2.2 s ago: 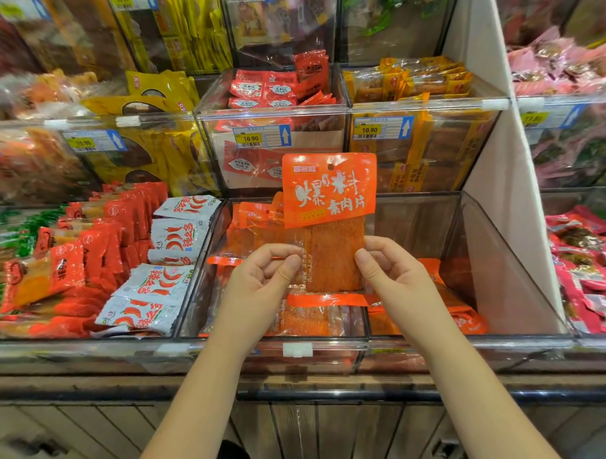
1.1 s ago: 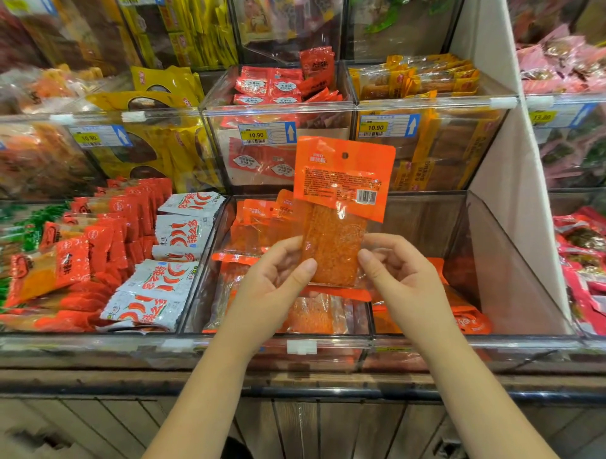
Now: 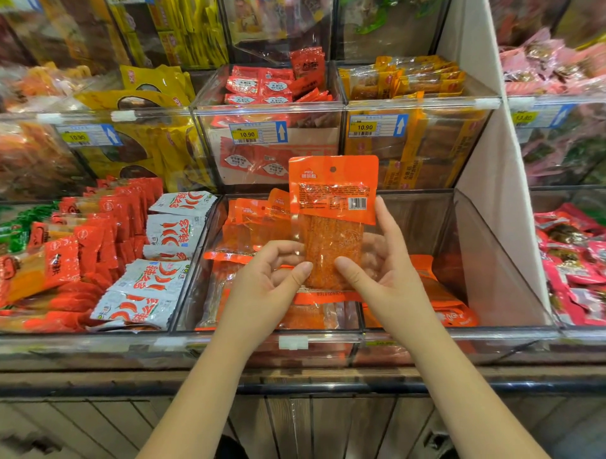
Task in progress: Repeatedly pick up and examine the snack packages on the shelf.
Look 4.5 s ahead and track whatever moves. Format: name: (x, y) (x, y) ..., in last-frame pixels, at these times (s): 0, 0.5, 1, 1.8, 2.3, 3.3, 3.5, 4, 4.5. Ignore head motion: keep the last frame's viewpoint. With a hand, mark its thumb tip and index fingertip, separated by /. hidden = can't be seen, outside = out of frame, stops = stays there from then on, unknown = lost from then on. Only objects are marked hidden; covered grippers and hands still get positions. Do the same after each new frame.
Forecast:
orange snack packet: (332, 230) (402, 257) (379, 274) (383, 275) stops
orange snack packet: (278, 216) (278, 216) (278, 216) (301, 230) (302, 226) (313, 225) stops
left hand: (308, 265)/(304, 247) (405, 308)/(369, 254) (434, 318)/(361, 245) (299, 231)/(258, 218) (297, 233)/(269, 216) (296, 259)/(293, 250) (295, 258)/(291, 248) (284, 245)/(295, 248) (286, 250)/(290, 242)
right hand: (339, 262)/(371, 201) (398, 270)/(398, 239) (372, 310)/(369, 280) (336, 243)/(345, 218) (333, 254)/(349, 220) (337, 254)/(338, 240) stops

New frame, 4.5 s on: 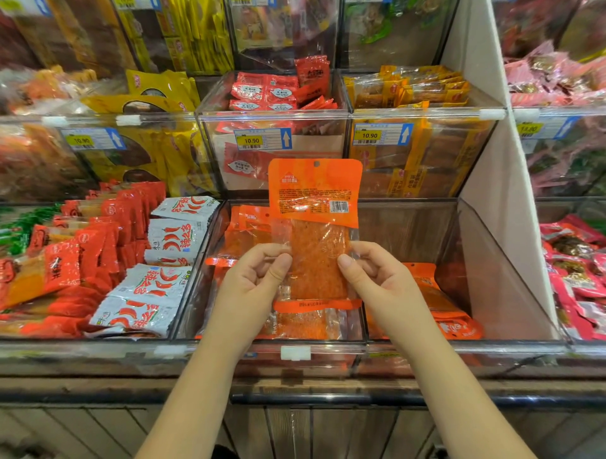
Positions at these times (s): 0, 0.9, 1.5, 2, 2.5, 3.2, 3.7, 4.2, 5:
orange snack packet: (315, 235) (309, 239) (314, 234) (319, 252) (421, 252) (425, 284) (438, 287) stops
orange snack packet: (246, 234) (246, 234) (246, 234) (246, 234) (246, 234) (246, 234) (246, 234) (274, 238) (320, 243)
left hand: (288, 258)/(293, 250) (292, 265)/(294, 243) (285, 259)/(289, 242) (296, 267)/(295, 249) (391, 306)/(366, 255) (431, 325)/(371, 255) (269, 236)/(242, 225) (273, 242)/(245, 226) (306, 264)/(296, 260)
right hand: (344, 261)/(337, 249) (339, 265)/(342, 237) (344, 263)/(341, 246) (333, 274)/(362, 214) (419, 268)/(418, 237) (434, 287)/(430, 276) (346, 245)/(349, 224) (336, 264)/(352, 227) (343, 267)/(342, 251)

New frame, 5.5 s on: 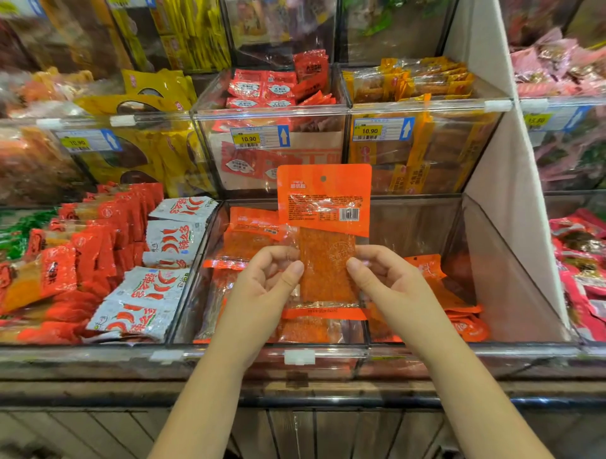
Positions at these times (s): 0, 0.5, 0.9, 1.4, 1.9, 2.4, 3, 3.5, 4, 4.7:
orange snack packet: (324, 241) (326, 239) (344, 230) (312, 250) (320, 244) (323, 243) (323, 248) (405, 262) (396, 300) (386, 311)
left hand: (300, 264)/(303, 255) (302, 268)/(306, 255) (310, 270)/(296, 238) (301, 265)/(316, 250) (293, 264)/(298, 242) (298, 269)/(303, 246) (299, 269)/(302, 247) (371, 306)/(353, 259) (420, 328)/(366, 255) (285, 256)/(275, 241)
right hand: (352, 263)/(347, 250) (352, 265)/(343, 252) (361, 257)/(353, 241) (356, 264)/(354, 238) (353, 268)/(348, 258) (355, 268)/(349, 256) (353, 270)/(348, 252) (412, 275)/(403, 240) (412, 324)/(395, 296) (355, 244)/(356, 222)

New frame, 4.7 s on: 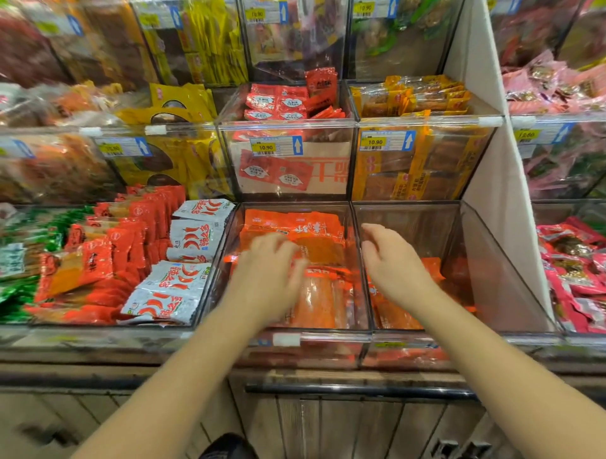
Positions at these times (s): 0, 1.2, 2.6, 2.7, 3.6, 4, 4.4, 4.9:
orange snack packet: (265, 232) (324, 236) (333, 238) (342, 231) (334, 235) (335, 235) (337, 237) (348, 250)
left hand: (298, 252)/(288, 239) (325, 257)/(311, 245) (308, 255)/(302, 238) (313, 260)/(301, 232) (305, 256)/(312, 242) (309, 258)/(313, 242) (302, 253)/(307, 236) (316, 267)/(320, 248)
right hand: (360, 244)/(362, 224) (344, 255)/(342, 248) (356, 258)/(344, 250) (361, 253)/(351, 245) (360, 259)/(357, 244) (358, 259)/(356, 246) (364, 255)/(357, 243) (358, 268)/(373, 209)

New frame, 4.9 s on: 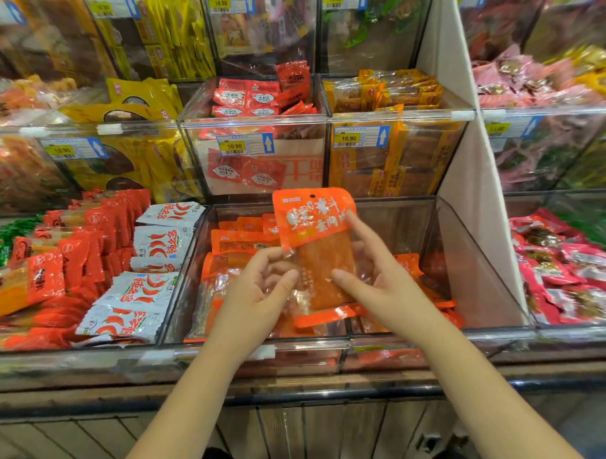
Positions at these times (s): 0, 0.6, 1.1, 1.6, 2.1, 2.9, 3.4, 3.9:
orange snack packet: (319, 257) (422, 288) (414, 286) (425, 298) stops
orange snack packet: hidden (296, 244) (296, 244) (296, 244) (301, 246) (298, 244) (311, 244) (309, 236)
left hand: (292, 272)/(295, 252) (418, 311)/(349, 249) (426, 315)/(359, 256) (272, 257)/(276, 260) (302, 247)/(270, 231) (285, 246)/(273, 239) (291, 264)/(294, 258) (275, 262)/(292, 253)
right hand: (335, 271)/(349, 209) (432, 311)/(431, 282) (430, 316)/(428, 295) (340, 246)/(342, 230) (313, 255)/(336, 220) (319, 249)/(314, 237) (345, 245)/(325, 248) (342, 250)/(324, 254)

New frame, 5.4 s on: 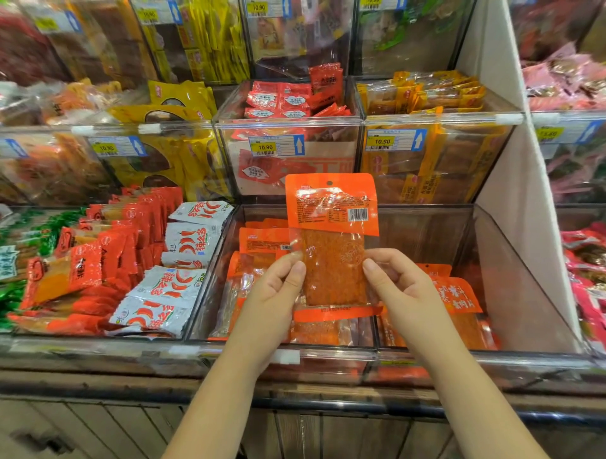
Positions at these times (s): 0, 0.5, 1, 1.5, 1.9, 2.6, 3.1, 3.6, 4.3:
orange snack packet: (333, 247) (333, 249) (334, 249) (339, 256) (424, 290) (404, 301) (408, 301) (413, 300) (413, 300)
orange snack packet: (312, 307) (312, 307) (312, 307) (312, 307) (312, 307) (312, 307) (312, 307) (310, 304) (319, 288)
left hand: (302, 262)/(320, 251) (301, 262)/(320, 254) (305, 263)/(320, 252) (313, 272)/(317, 259) (403, 308)/(387, 267) (450, 335)/(387, 271) (315, 295)/(276, 270) (321, 318)/(275, 289) (308, 284)/(285, 270)
right hand: (369, 262)/(357, 256) (369, 265)/(358, 256) (367, 265)/(358, 255) (350, 274)/(379, 215) (432, 290)/(416, 263) (419, 327)/(403, 305) (356, 258)/(362, 239) (344, 269)/(365, 235) (362, 254)/(359, 246)

